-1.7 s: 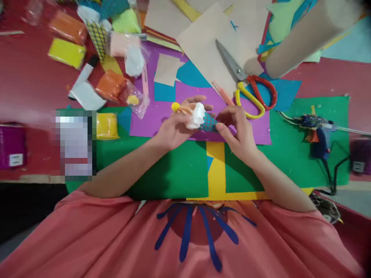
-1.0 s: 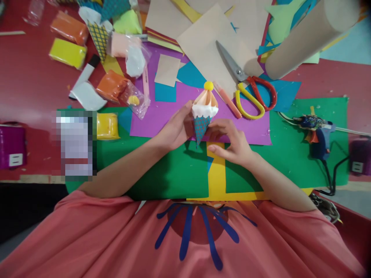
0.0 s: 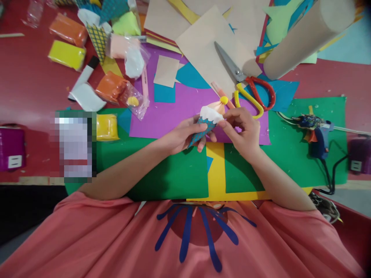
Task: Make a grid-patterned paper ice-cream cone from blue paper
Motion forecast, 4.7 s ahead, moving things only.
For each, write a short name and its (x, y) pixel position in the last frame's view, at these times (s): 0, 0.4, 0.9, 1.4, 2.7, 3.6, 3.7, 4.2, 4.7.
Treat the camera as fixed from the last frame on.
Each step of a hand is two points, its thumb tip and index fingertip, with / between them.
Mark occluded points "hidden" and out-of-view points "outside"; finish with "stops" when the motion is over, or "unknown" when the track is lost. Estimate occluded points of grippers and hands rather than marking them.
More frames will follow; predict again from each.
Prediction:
left hand: (211, 124)/(216, 123) (218, 133)/(215, 121) (213, 123)/(218, 132) (217, 127)/(207, 140) (215, 124)/(210, 138) (221, 133)/(217, 133) (220, 132)/(216, 130) (215, 126)/(211, 130) (218, 127)/(211, 124)
right hand: (219, 121)/(223, 121) (217, 123)/(219, 118) (221, 120)/(220, 118) (222, 121)/(220, 114) (219, 123)/(219, 126) (221, 125)/(221, 125) (220, 124)/(221, 124) (219, 125)/(222, 126) (223, 123)/(224, 117)

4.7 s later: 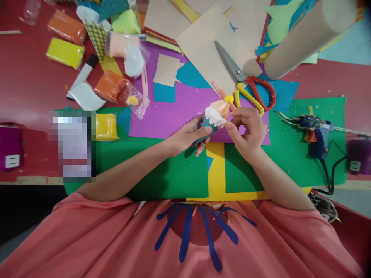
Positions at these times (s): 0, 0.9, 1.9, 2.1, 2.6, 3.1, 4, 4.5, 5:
left hand: (218, 127)/(211, 124) (219, 130)/(204, 122) (213, 126)/(202, 120) (213, 128)/(202, 121) (212, 131)/(202, 117) (211, 131)/(200, 117) (213, 116)/(212, 134) (217, 123)/(213, 128) (219, 134)/(212, 123)
right hand: (224, 123)/(225, 117) (220, 124)/(220, 126) (223, 121)/(225, 125) (221, 120)/(225, 126) (220, 121)/(223, 124) (218, 124)/(220, 122) (221, 124)/(220, 125) (223, 123)/(224, 116) (219, 126)/(216, 111)

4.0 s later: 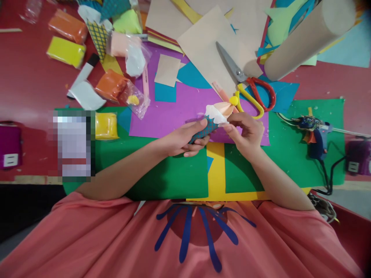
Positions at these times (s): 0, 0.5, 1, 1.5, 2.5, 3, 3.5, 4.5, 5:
blue paper ice-cream cone with peach top: (215, 116) (214, 115) (215, 118) (215, 117) (226, 117) (226, 109) (189, 61) (72, 27) (61, 21)
left hand: (214, 116)/(213, 134) (218, 123)/(213, 128) (219, 134)/(213, 124) (217, 133)/(212, 120) (217, 137)/(207, 123) (223, 136)/(213, 139) (195, 105)/(188, 122) (99, 59)/(83, 63) (162, 76)/(162, 77)
right hand: (222, 124)/(221, 126) (224, 123)/(225, 117) (220, 126)/(217, 112) (229, 123)/(235, 95) (220, 127)/(215, 99) (226, 122)/(222, 94) (234, 107)/(225, 94) (217, 117)/(212, 114) (213, 121)/(209, 114)

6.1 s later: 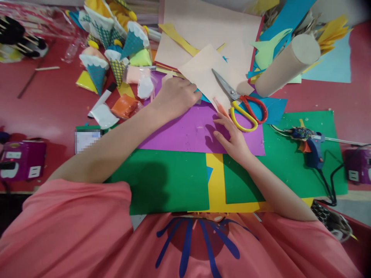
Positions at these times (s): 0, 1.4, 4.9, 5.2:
curved blue paper sheet: (203, 97) (207, 135) (190, 148) (191, 149)
scissors with red and yellow handles: (238, 98) (238, 98) (247, 165) (247, 166)
left hand: (192, 97)/(193, 104) (199, 140)/(206, 134) (185, 149)/(192, 124) (186, 150)/(192, 124)
right hand: (214, 132)/(210, 122) (209, 134)/(213, 141) (245, 176)/(242, 172) unknown

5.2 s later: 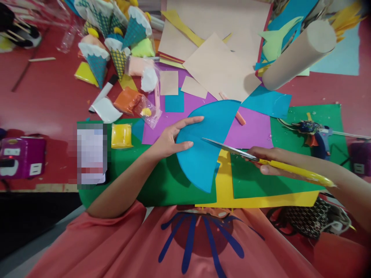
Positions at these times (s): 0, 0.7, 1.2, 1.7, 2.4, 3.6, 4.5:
curved blue paper sheet: (204, 142) (205, 144) (212, 140) (214, 143) (215, 145) (215, 150) (216, 153)
scissors with red and yellow handles: (257, 160) (256, 161) (257, 161) (259, 161) (256, 161) hidden (251, 165)
left hand: (195, 145)/(201, 118) (196, 146)/(202, 119) (200, 146)/(205, 119) (200, 149)/(206, 121) (202, 151)/(208, 123) (203, 155)/(210, 124) (205, 158)/(213, 126)

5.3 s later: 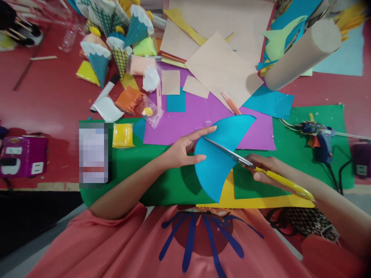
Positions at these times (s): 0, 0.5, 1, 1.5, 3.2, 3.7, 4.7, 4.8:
curved blue paper sheet: (218, 154) (219, 155) (219, 155) (200, 125) (185, 141) (214, 131) (217, 136) (210, 126)
scissors with red and yellow handles: (251, 165) (252, 166) (251, 166) (258, 108) (241, 79) stops
orange marker pen: (231, 104) (231, 104) (231, 104) (231, 104) (231, 104) (231, 104) (237, 115) (244, 120)
left hand: (208, 159)/(215, 127) (208, 159)/(216, 128) (209, 159)/(216, 127) (193, 130)/(189, 104) (183, 131)/(190, 100) (210, 130)/(208, 101) (207, 144)/(218, 132) (205, 139)/(213, 125)
right hand: (251, 178)/(248, 172) (254, 181)/(248, 173) (249, 177)/(245, 171) (251, 124)/(252, 111) (224, 152)/(218, 142) (227, 125)/(219, 126) (242, 123)/(236, 114) (242, 124)/(239, 116)

